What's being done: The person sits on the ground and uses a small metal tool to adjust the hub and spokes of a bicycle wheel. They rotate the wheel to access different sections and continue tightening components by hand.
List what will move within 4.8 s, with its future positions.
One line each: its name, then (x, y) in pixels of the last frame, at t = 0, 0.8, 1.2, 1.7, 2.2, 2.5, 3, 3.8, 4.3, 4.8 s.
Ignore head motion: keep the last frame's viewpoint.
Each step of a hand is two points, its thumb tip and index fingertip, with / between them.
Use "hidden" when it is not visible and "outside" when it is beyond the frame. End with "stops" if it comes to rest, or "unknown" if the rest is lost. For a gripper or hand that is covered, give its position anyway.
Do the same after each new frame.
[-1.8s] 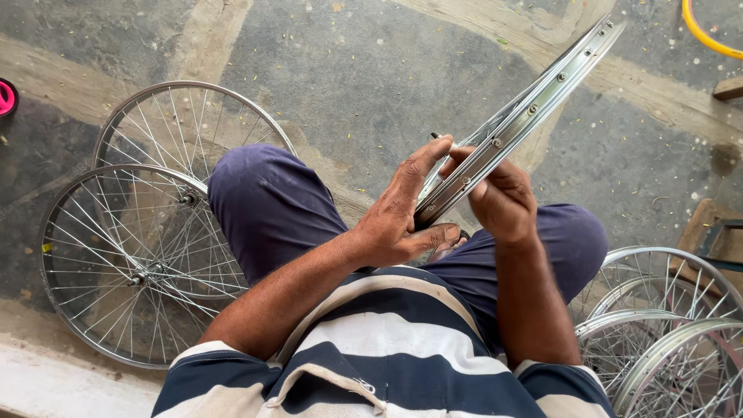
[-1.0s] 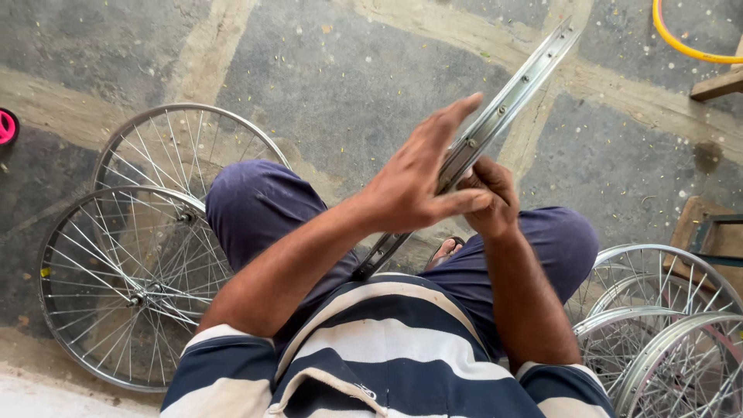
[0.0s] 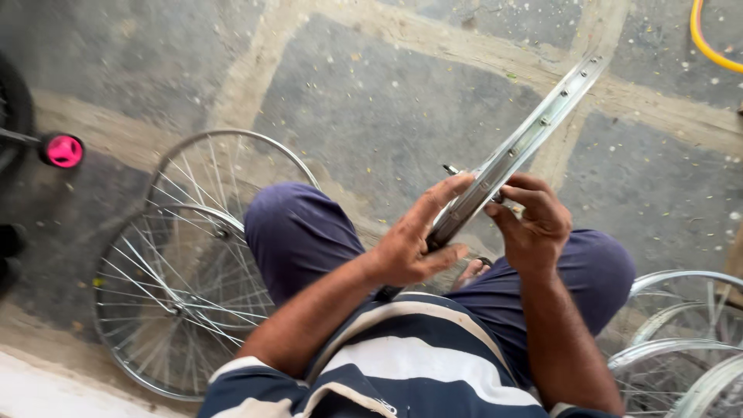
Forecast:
silver spoked bicycle wheel: (488, 181) (492, 178) (486, 178) (491, 179) (493, 177) (500, 173) (479, 173) (489, 171) (492, 178) (479, 183)
left hand: (463, 251)/(464, 177) (463, 257)/(446, 174) (464, 260)/(444, 175) (470, 261)/(453, 179) (467, 256)/(441, 171) (472, 253)/(448, 162) (461, 230)/(469, 144) (473, 254)/(450, 156) (469, 257)/(442, 159) (466, 254)/(438, 158)
right hand: (488, 206)/(502, 190) (462, 181)/(487, 183) (506, 211)/(503, 174) (451, 200)/(451, 188) (476, 195)/(479, 168) (469, 199)/(492, 190) (509, 207)/(510, 196) (458, 178)/(491, 202) (461, 227)/(452, 191) (439, 194)/(448, 168)

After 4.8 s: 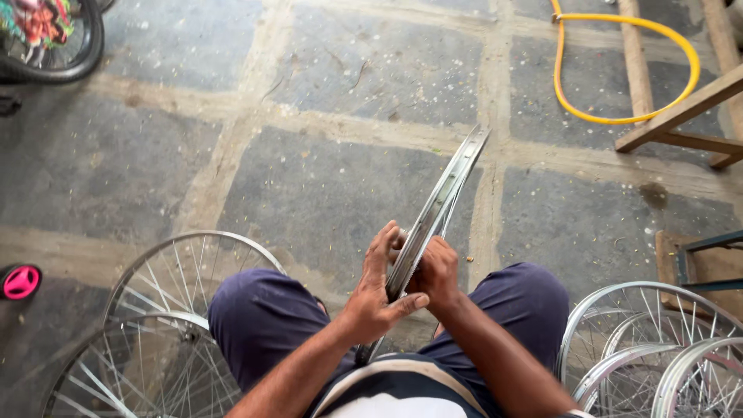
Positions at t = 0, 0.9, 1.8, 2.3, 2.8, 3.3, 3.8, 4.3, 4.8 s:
silver spoked bicycle wheel: (424, 242) (423, 233) (429, 234) (436, 234) (435, 229) (437, 233) (432, 233) (421, 224) (428, 226)
left hand: (424, 301)/(387, 227) (415, 296)/(385, 228) (427, 300)/(396, 230) (430, 301)/(397, 231) (431, 301)/(401, 233) (432, 300)/(398, 231) (428, 301)/(395, 231) (420, 287)/(412, 237) (416, 292)/(398, 230)
right hand: (397, 258)/(398, 235) (414, 259)/(416, 250) (432, 261)/(429, 254) (412, 265)/(437, 249) (437, 263)/(422, 243) (407, 261)/(441, 257) (426, 267)/(415, 246) (407, 265)/(429, 269) (414, 254)/(414, 244)

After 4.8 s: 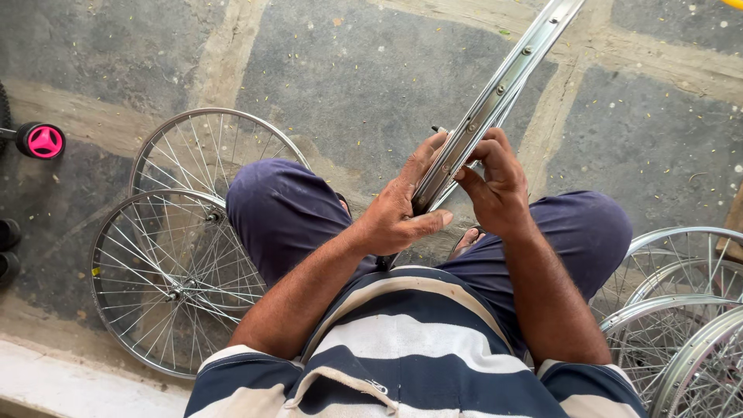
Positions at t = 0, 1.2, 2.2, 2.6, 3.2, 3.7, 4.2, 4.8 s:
silver spoked bicycle wheel: (478, 134) (480, 132) (474, 151) (466, 149) (469, 150) (468, 147) (473, 146) (477, 147)
left hand: (448, 217)/(438, 135) (450, 227)/(434, 138) (453, 221)/(428, 128) (447, 228)/(426, 130) (448, 228)/(421, 132) (445, 226)/(413, 130) (451, 232)/(420, 132) (461, 222)/(430, 128)
right hand: (453, 167)/(455, 155) (443, 164)/(475, 167) (466, 173)/(455, 138) (429, 173)/(459, 182) (447, 174)/(460, 153) (419, 189)/(417, 154) (433, 182)/(451, 174) (453, 168)/(473, 147)

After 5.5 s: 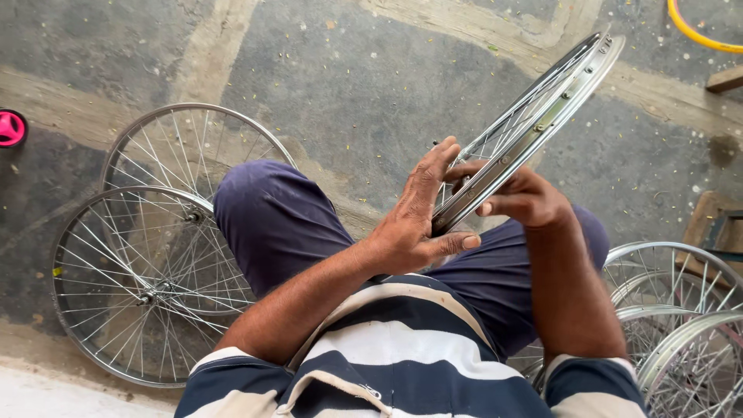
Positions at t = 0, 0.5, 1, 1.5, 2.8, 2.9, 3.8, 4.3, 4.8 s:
silver spoked bicycle wheel: (490, 158) (471, 169) (493, 167) (492, 173) (489, 160) (490, 160) (491, 158) (491, 159) (485, 152)
left hand: (471, 245)/(448, 147) (498, 204)/(487, 104) (461, 250)/(453, 161) (462, 253)/(442, 161) (464, 246)/(441, 157) (466, 248)/(443, 158) (467, 250)/(442, 160) (464, 250)/(434, 158) (461, 244)/(433, 157)
right hand: (483, 214)/(465, 174) (468, 196)/(461, 178) (485, 203)/(476, 180) (451, 191)/(472, 194) (453, 178)/(469, 159) (454, 168)/(478, 179) (451, 208)/(448, 182) (479, 212)/(457, 185) (446, 194)/(472, 181)

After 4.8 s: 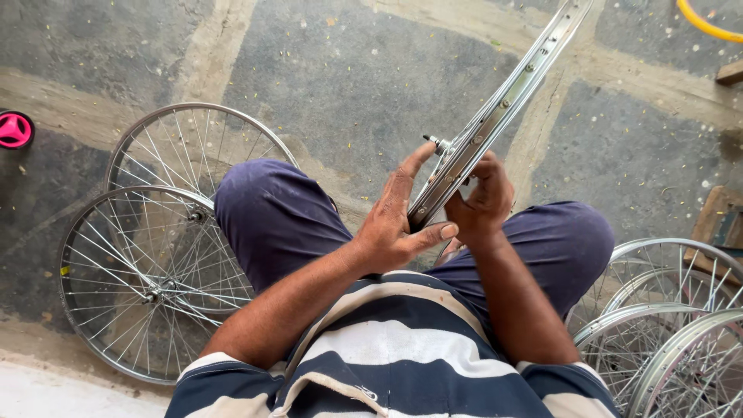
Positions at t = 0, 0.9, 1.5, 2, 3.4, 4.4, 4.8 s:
small metal spoke key: hidden hidden hidden hidden hidden (512, 117) (521, 148)
left hand: (452, 235)/(424, 147) (445, 225)/(433, 129) (447, 230)/(433, 138) (457, 232)/(436, 138) (412, 252)/(403, 241) (435, 233)/(421, 227) (496, 200)/(471, 179)
right hand: (438, 185)/(463, 171) (484, 170)/(466, 146) (481, 187)/(479, 154) (430, 179)/(430, 148) (479, 168)/(483, 145) (530, 120)/(526, 115) (549, 113)/(532, 124)

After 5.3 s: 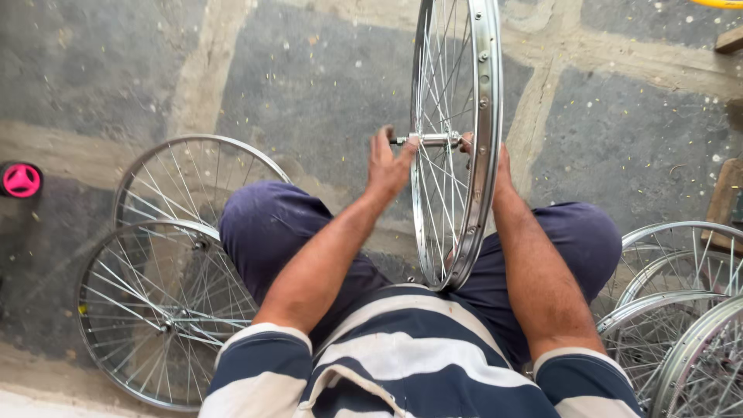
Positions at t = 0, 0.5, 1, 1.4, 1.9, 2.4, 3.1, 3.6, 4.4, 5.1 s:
silver spoked bicycle wheel: (447, 140) (445, 135) (451, 132) (446, 133) (460, 109) (435, 131) (432, 129) (427, 122) (491, 99) (544, 98)
small metal spoke key: hidden hidden hidden hidden hidden hidden hidden hidden (477, 147) (530, 149)
left hand: (417, 138)/(390, 125) (441, 197)/(422, 190) (416, 144)/(406, 154) (406, 123)/(409, 137) (411, 108)/(412, 105) (391, 123)/(398, 141) (390, 120)/(397, 136) (394, 106)/(383, 121) (551, 284)/(594, 230) (461, 229)/(430, 144)
right hand: (464, 137)/(464, 140) (465, 124)/(460, 138) (465, 118)/(460, 129) (463, 126)/(454, 139) (508, 109)/(489, 127) (459, 123)/(453, 137) (458, 121)/(451, 137) (450, 125)/(443, 132) (534, 109)/(463, 98) (613, 120)/(521, 91)

